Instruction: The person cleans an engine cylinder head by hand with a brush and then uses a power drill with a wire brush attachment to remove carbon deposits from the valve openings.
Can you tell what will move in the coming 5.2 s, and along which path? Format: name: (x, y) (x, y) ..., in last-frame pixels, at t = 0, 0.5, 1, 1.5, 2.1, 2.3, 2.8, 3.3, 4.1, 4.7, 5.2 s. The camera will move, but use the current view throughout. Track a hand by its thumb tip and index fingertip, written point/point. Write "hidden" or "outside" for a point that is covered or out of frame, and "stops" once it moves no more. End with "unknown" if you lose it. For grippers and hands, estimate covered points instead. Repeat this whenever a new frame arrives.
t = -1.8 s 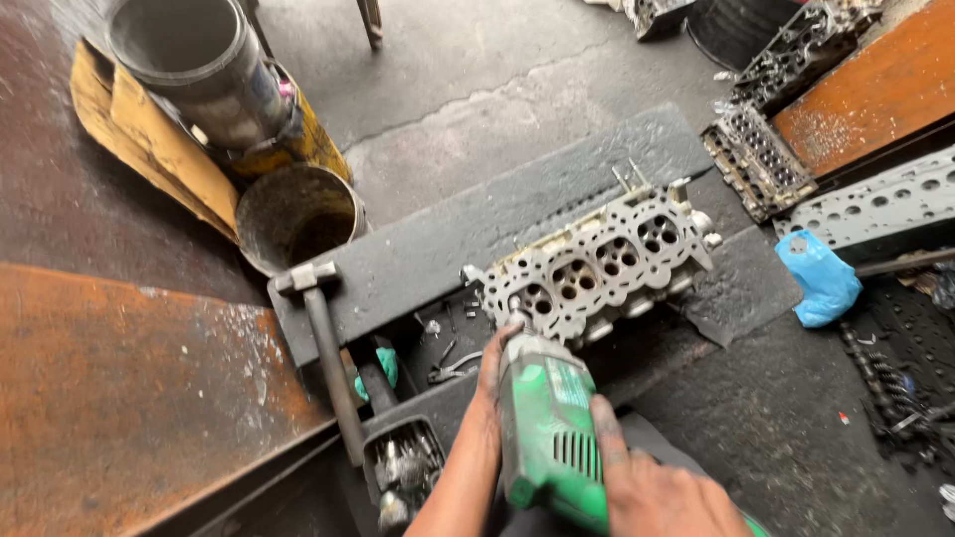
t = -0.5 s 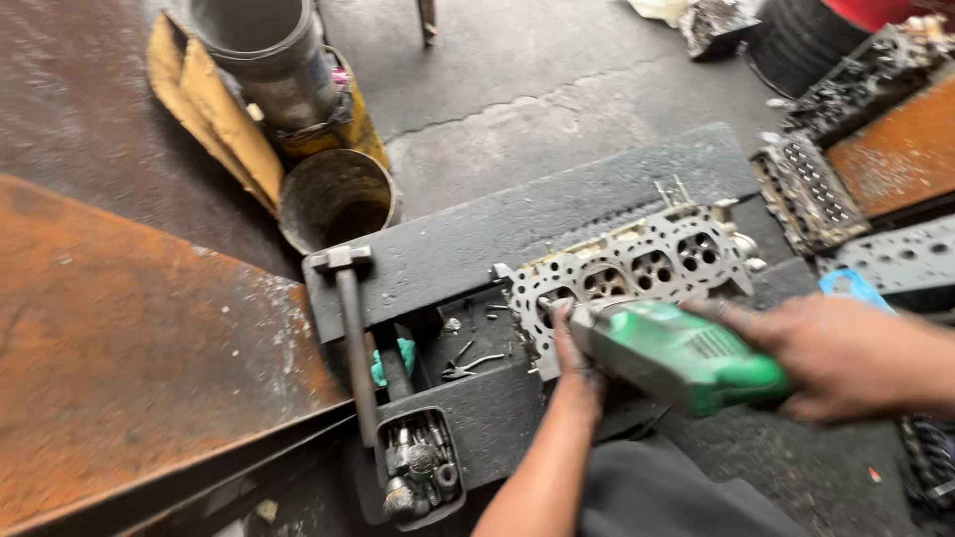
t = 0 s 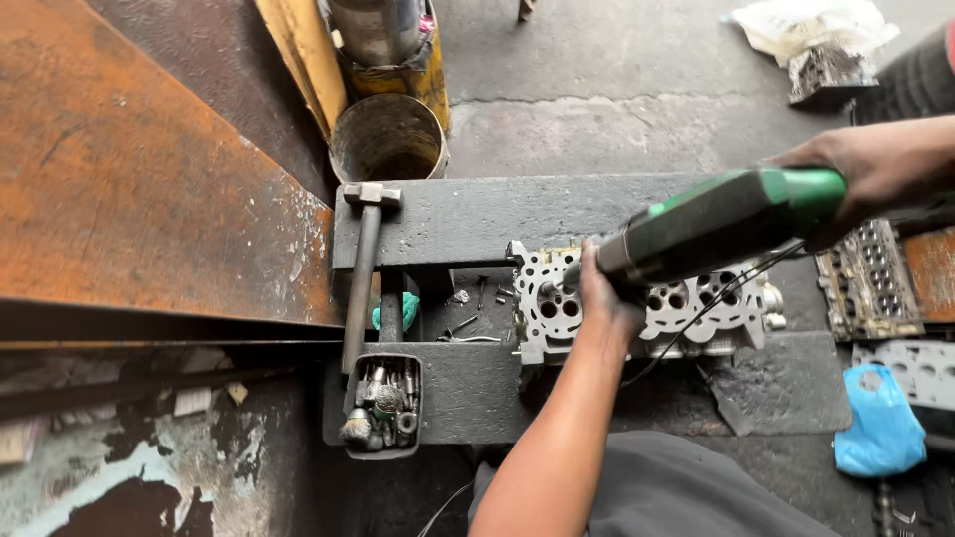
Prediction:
green power drill: (701, 227) (638, 284) (590, 362) (610, 352) (586, 350) (575, 351) (623, 294) (601, 282) (605, 301) (578, 318) (620, 328)
left hand: (582, 242)/(613, 240) (555, 282)/(595, 266) (547, 292)/(590, 299) (555, 284)/(566, 291) (530, 292)/(553, 287) (533, 290)/(563, 292) (550, 264)/(577, 254) (538, 262)/(565, 253) (545, 266)/(583, 267) (546, 271)/(575, 280) (561, 272)/(585, 277)
right hand: (795, 237)/(756, 196) (751, 264)/(654, 231) (679, 399)/(618, 299) (696, 441)/(686, 334) (718, 408)/(668, 304) (694, 402)/(654, 311) (735, 334)/(680, 273) (714, 297)/(674, 267) (723, 346)/(686, 277) (699, 352)/(667, 281) (733, 399)/(686, 286)

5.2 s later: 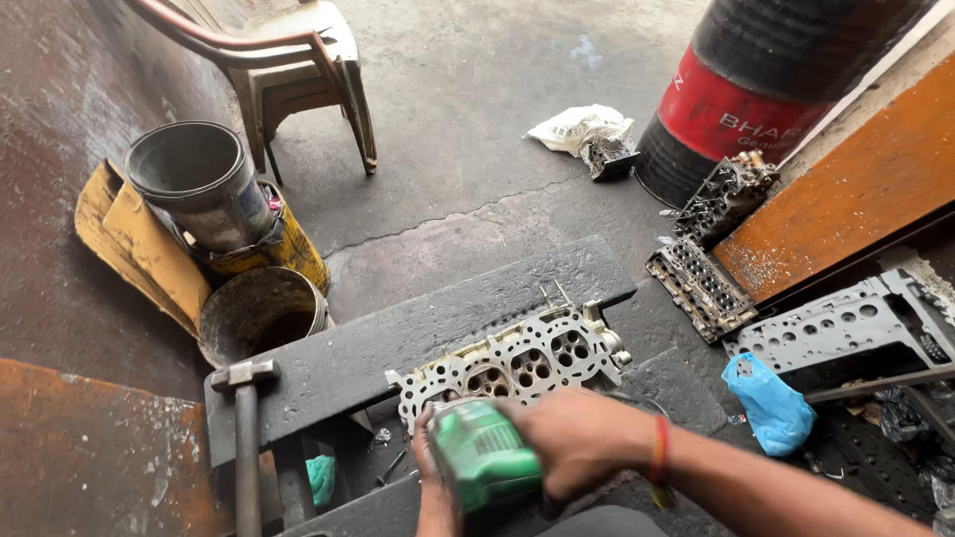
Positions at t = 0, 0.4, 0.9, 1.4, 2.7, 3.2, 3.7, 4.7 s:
green power drill: (480, 450) (555, 498) (505, 474) (468, 463) (598, 460) (567, 452) (505, 365) (511, 370)
left hand: (429, 405)/(454, 400) (471, 417)/(486, 417) (446, 410)/(476, 402) (442, 408)/(474, 402) (504, 397)/(521, 399) (468, 404)/(492, 397) (447, 378)/(472, 350) (453, 379)/(478, 356)
right hand: (556, 503)/(504, 401) outside/(601, 451) (570, 480)/(506, 428) (516, 465)/(464, 428) (691, 511)/(652, 404) (665, 481)/(568, 385) (556, 380)/(492, 329) (571, 396)/(491, 336)

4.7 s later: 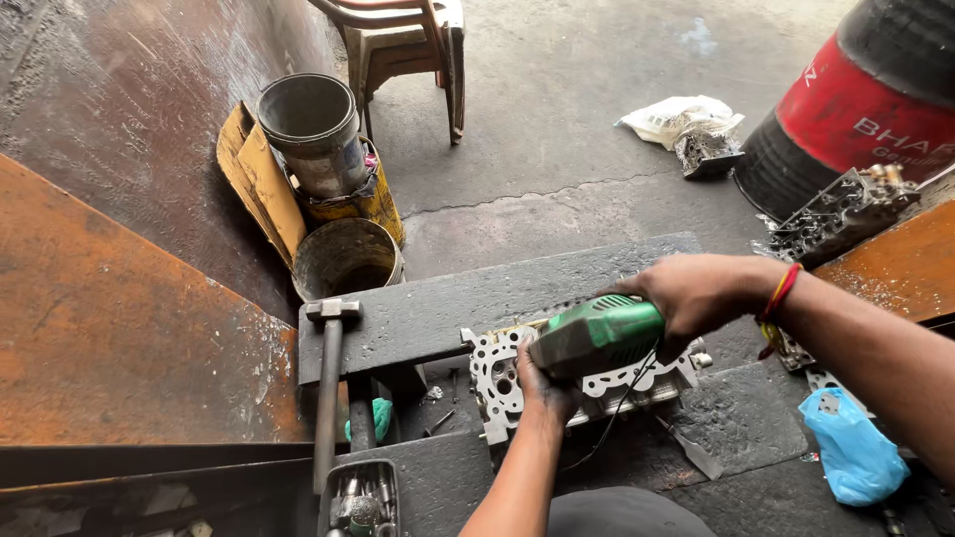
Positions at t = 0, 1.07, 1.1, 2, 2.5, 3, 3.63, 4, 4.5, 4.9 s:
green power drill: (594, 334) (620, 408) (615, 409) (583, 413) (651, 455) (613, 422) (594, 352) (580, 406) (613, 475) (634, 455)
left hand: (529, 337)/(555, 321) (544, 366)/(567, 362) (539, 368)/(564, 362) (526, 367)/(561, 360) (559, 383)/(580, 391) (542, 354)/(564, 358) (524, 335)/(550, 329) (516, 362)/(542, 360) (536, 394)/(555, 396) (547, 380)/(569, 382)
right hand: (665, 359)/(587, 294) (704, 454)/(629, 354) (698, 448)/(615, 351) (655, 423)/(566, 353) (731, 512)/(710, 427) (702, 494)/(646, 378) (659, 381)/(601, 307) (668, 450)/(603, 356) (692, 536)/(657, 449) (718, 508)/(672, 411)

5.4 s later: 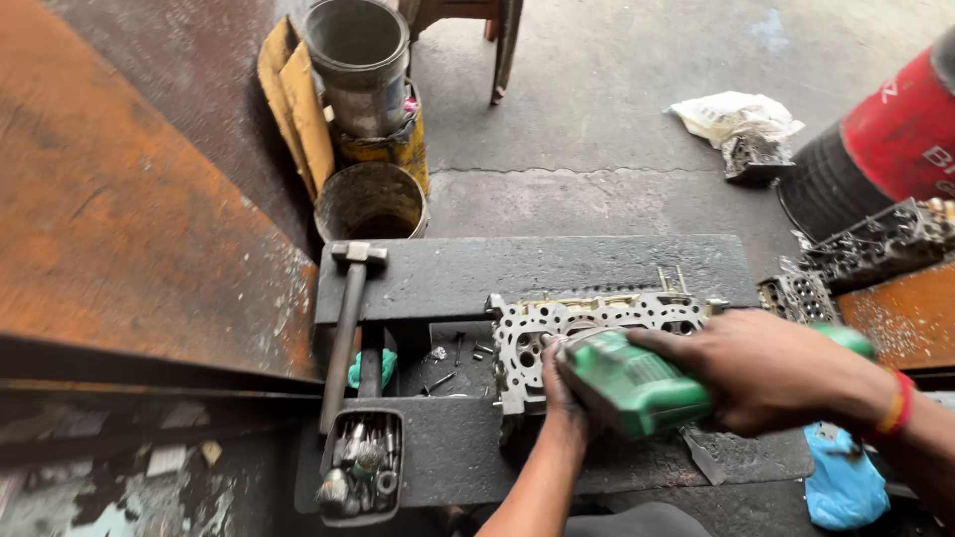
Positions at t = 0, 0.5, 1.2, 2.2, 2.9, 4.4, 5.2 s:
green power drill: (627, 383) (704, 462) (681, 386) (685, 401) (631, 252) (659, 414) (672, 357)
left hand: (553, 339)/(601, 334) (623, 368)/(642, 379) (592, 340)/(626, 340) (605, 343)/(658, 338) (583, 271)/(606, 270) (599, 341)/(629, 351) (597, 318)/(628, 321)
right hand: (723, 412)/(626, 323) (772, 532)/(772, 434) (791, 435)/(702, 339) (784, 411)/(684, 346) (712, 262)/(696, 238) (746, 473)/(699, 368) (766, 396)/(690, 310)

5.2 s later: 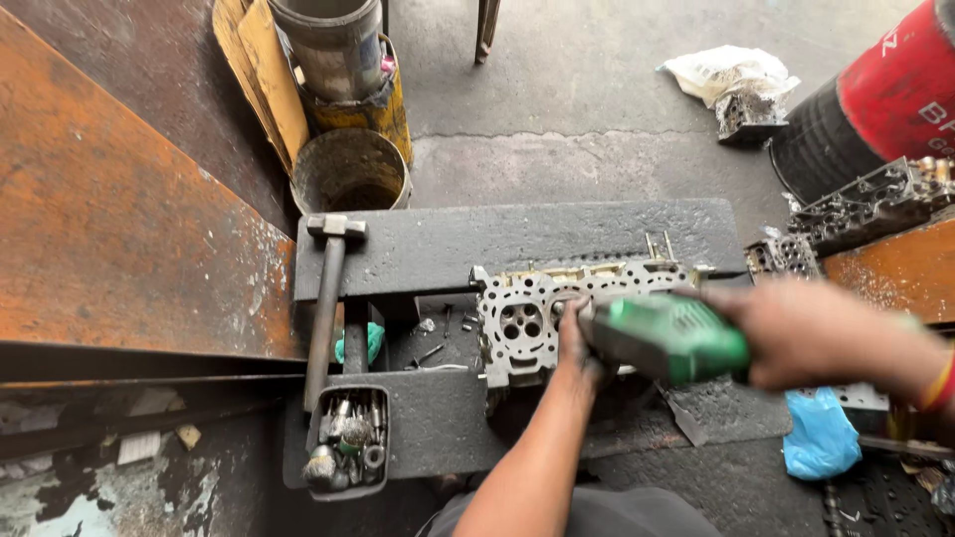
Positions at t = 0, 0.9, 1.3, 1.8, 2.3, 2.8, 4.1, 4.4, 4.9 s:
green power drill: (660, 336) (686, 402) (675, 318) (642, 306) (655, 293) (738, 432) (699, 318) (638, 364) (665, 363)
left hand: (582, 297)/(614, 299) (604, 323)/(615, 329) (586, 292)/(619, 290) (571, 299)/(597, 285) (598, 286)/(619, 271) (623, 344)/(636, 348) (600, 297)/(628, 289) (580, 317)/(613, 306) (587, 313)/(620, 308)
right hand: (757, 375)/(678, 286) (779, 493)/(728, 363) (752, 374)/(705, 282) (748, 347)/(687, 296) (775, 322)/(714, 289) (832, 514)/(795, 398) (788, 376)/(723, 278) (751, 416)/(665, 317) (783, 413)/(690, 315)

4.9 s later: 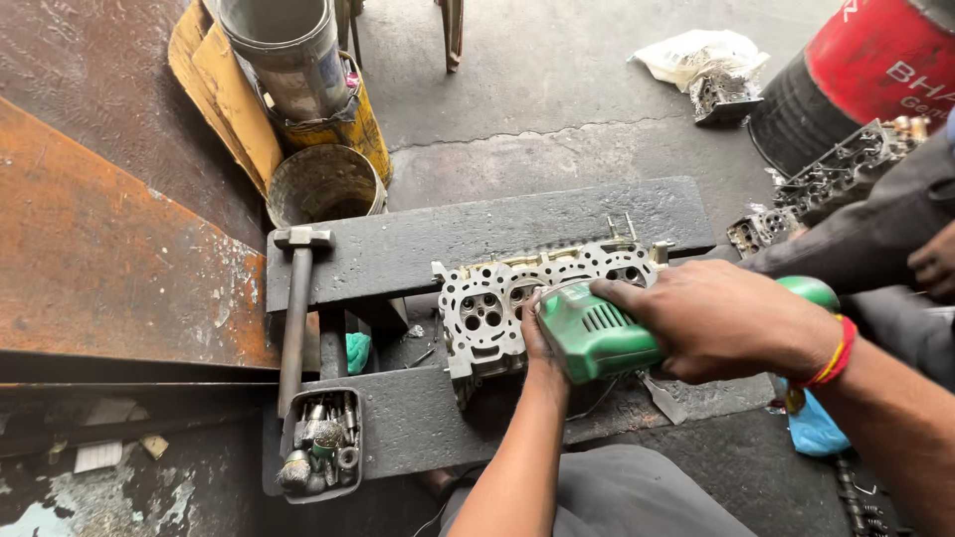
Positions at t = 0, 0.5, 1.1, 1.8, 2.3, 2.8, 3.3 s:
green power drill: (594, 328) (630, 330) (626, 342) (671, 377) (625, 351) (726, 316) (645, 327)
left hand: (534, 291)/(567, 283) (557, 286)/(581, 288) (558, 292)/(584, 295) (583, 312)/(608, 314) (556, 306)/(587, 300) (605, 280)/(638, 274) (562, 292)/(591, 289)
right hand: (670, 355)/(588, 275) (692, 391)/(654, 284) (689, 404)/(645, 291) (770, 436)/(704, 331) (731, 396)/(644, 302) (822, 371)/(757, 278) (717, 374)/(659, 274)

